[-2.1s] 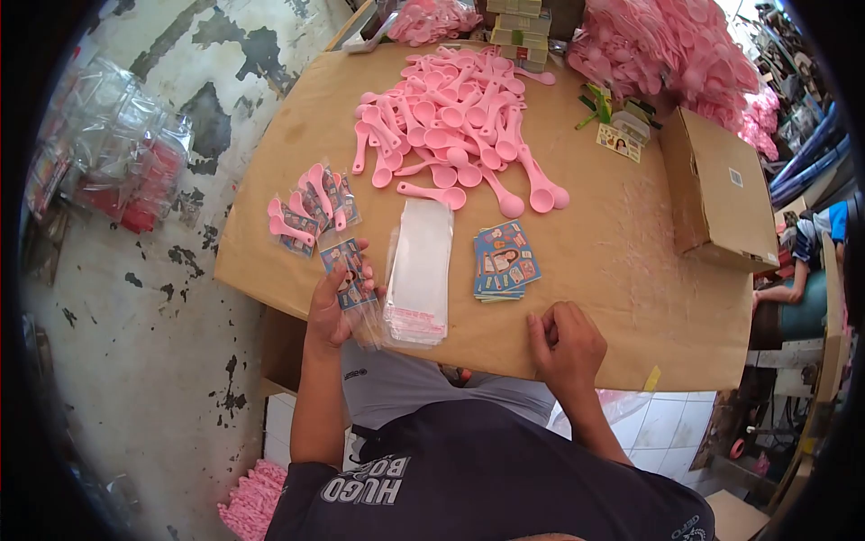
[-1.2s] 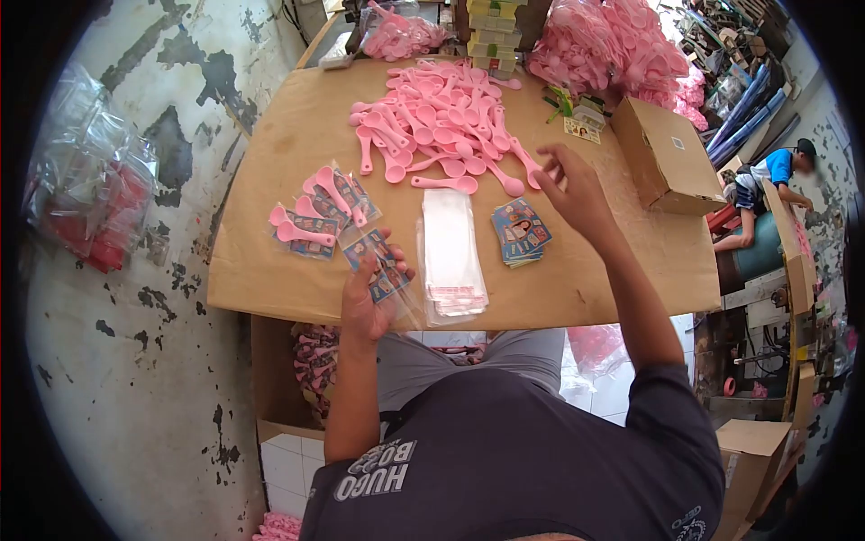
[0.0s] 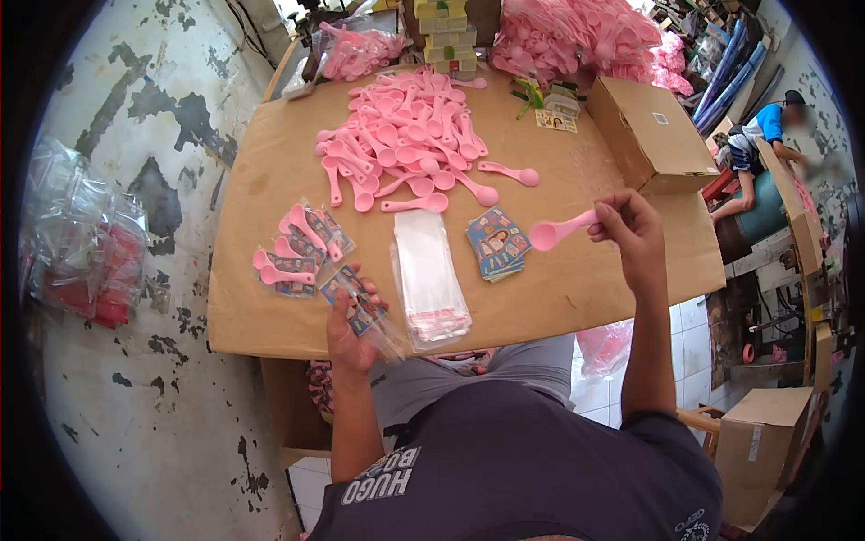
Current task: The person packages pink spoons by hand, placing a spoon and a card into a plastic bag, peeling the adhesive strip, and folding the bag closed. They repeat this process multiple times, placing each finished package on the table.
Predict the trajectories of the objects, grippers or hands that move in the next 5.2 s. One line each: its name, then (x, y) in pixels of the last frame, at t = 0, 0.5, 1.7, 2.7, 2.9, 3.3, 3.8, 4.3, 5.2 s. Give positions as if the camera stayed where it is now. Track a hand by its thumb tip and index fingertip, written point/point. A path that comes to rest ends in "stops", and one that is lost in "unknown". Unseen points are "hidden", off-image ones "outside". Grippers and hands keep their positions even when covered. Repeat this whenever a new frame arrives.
clear plastic bag with blue card inside: (362, 308) (342, 260) (450, 266) (481, 290) (482, 293) (485, 314) (484, 318) (469, 318) (465, 308)
pink plastic spoon: (564, 227) (511, 265) (435, 246) hidden hidden hidden hidden hidden hidden
left hand: (336, 286)/(355, 263) (301, 250)/(320, 211) (431, 228)/(449, 212) (481, 266)/(473, 234) (482, 268)/(472, 242) (488, 295)/(471, 252) (490, 308)/(474, 257) (475, 298)/(456, 252) (462, 283)/(460, 263)
right hand: (601, 203)/(598, 202) (548, 277)/(553, 274) (506, 308)/(503, 299) (494, 283)/(502, 236) (514, 267)/(522, 232) (501, 260)/(502, 240) (502, 258)/(502, 247) (501, 257)/(500, 239) (597, 205)/(604, 208)

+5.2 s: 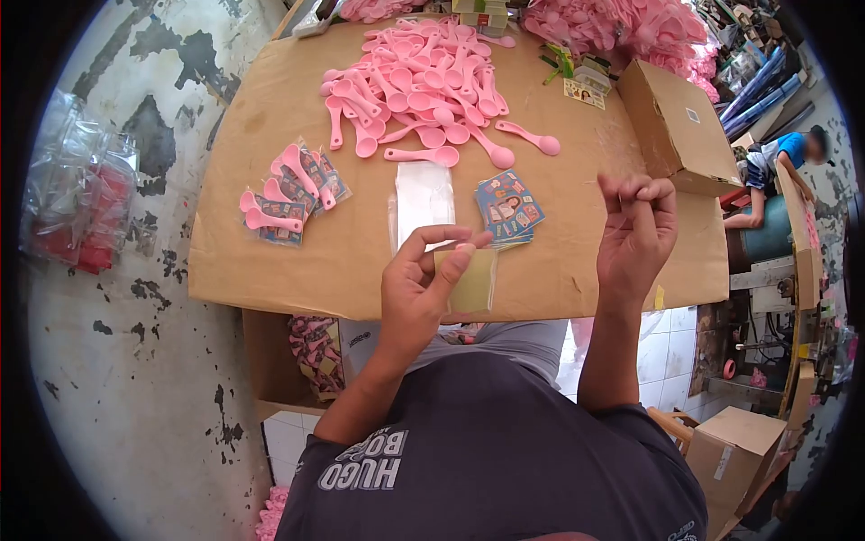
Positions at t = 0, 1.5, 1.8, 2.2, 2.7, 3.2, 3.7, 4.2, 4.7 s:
clear plastic bag with blue card inside: (468, 277) (490, 268) (492, 273) (491, 280) (453, 255) (278, 199) stops
pink plastic spoon: hidden hidden hidden hidden (448, 252) (274, 196) stops
left hand: (469, 249)/(468, 225) (472, 242)/(474, 218) (463, 245)/(470, 236) (470, 258)/(467, 235) (413, 270)/(415, 237) (315, 251)/(314, 219) (387, 267)/(389, 255) (405, 266)/(407, 253) (417, 246)/(430, 246)
right hand: (629, 188)/(637, 192) (523, 234)/(515, 225) (528, 233)/(516, 234) (514, 253)/(517, 244) (475, 271)/(485, 228) (444, 264)/(448, 240) (431, 263)/(436, 247) (456, 233)/(459, 225) (468, 265)/(473, 248)

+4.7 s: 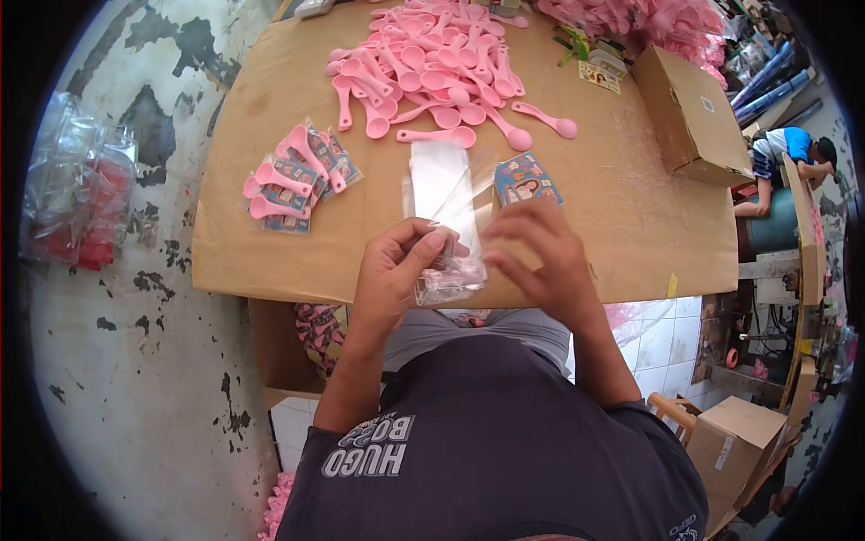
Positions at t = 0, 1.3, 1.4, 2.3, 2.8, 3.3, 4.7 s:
pink plastic spoon: (546, 119) (546, 119) (546, 119) (546, 119) (546, 119) (546, 119) (491, 224)
clear plastic bag: (450, 230) (425, 204) (425, 207) (452, 196) (462, 241) (420, 225) (377, 197)
blue illustrated card: (527, 183) (497, 218) (487, 223) (467, 204) (462, 241) (423, 225) (386, 198)
left hand: (437, 232)/(449, 231) (432, 206)/(433, 183) (432, 204)/(434, 183) (490, 229)/(488, 203) (428, 196)/(425, 146) (423, 194)/(437, 165) (332, 179)/(359, 144)
right hand: (491, 251)/(497, 234) (514, 229)/(507, 223) (510, 234)/(502, 228) (506, 221)/(503, 208) (486, 247)/(488, 243) (465, 253)/(477, 231) (537, 225)/(544, 218)

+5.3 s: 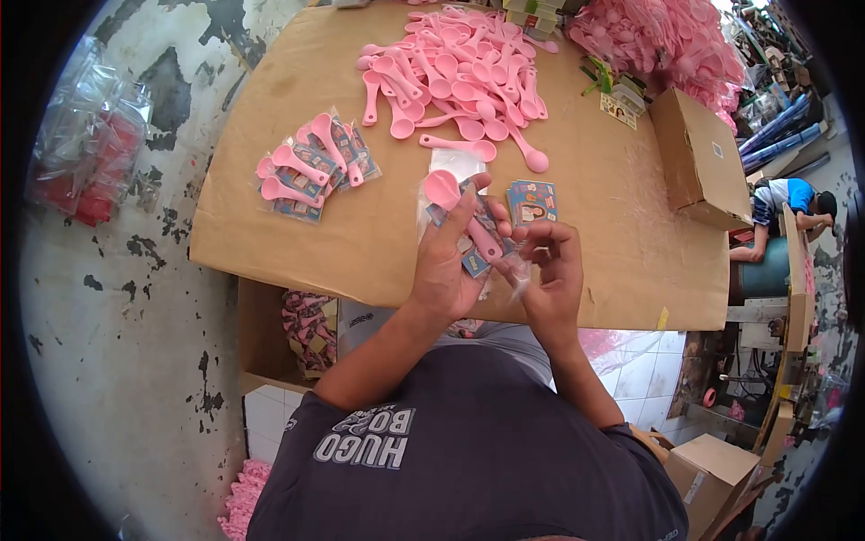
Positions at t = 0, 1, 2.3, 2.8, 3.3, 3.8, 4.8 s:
clear plastic bag: (473, 234) (521, 250) (501, 293) (502, 290) (503, 287) (493, 277) (515, 287)
blue illustrated card: (469, 233) (521, 255) (500, 298) (501, 297) (502, 294) (493, 278) (515, 293)
left hand: (456, 187)/(483, 173) (501, 228)/(509, 194) (514, 279)/(512, 231) (514, 275)/(508, 222) (512, 279)/(508, 223) (499, 247)/(496, 237) (491, 263)/(493, 247)
right hand: (501, 260)/(525, 233) (525, 254)/(546, 196) (584, 213)/(589, 202) (536, 238)/(542, 223) (553, 225)/(564, 216) (592, 246)/(592, 241) (545, 259)/(538, 253)

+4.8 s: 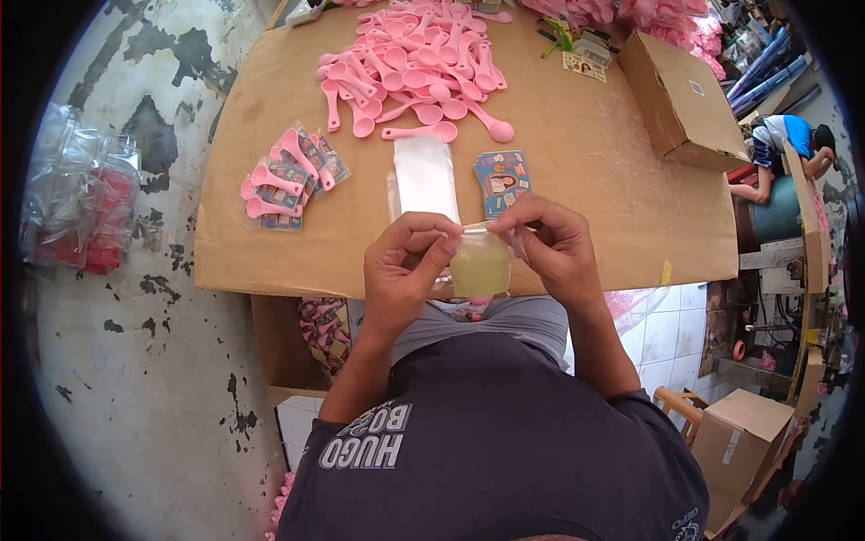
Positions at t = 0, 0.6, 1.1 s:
clear plastic bag: (480, 260) (469, 260) (290, 185)
blue illustrated card: (480, 265) (469, 260) (289, 189)
left hand: (451, 239)/(450, 223) (450, 250)/(440, 214) (292, 194)/(288, 161)
right hand: (507, 226)/(498, 221) (488, 239)/(492, 202) (465, 229)/(465, 207)

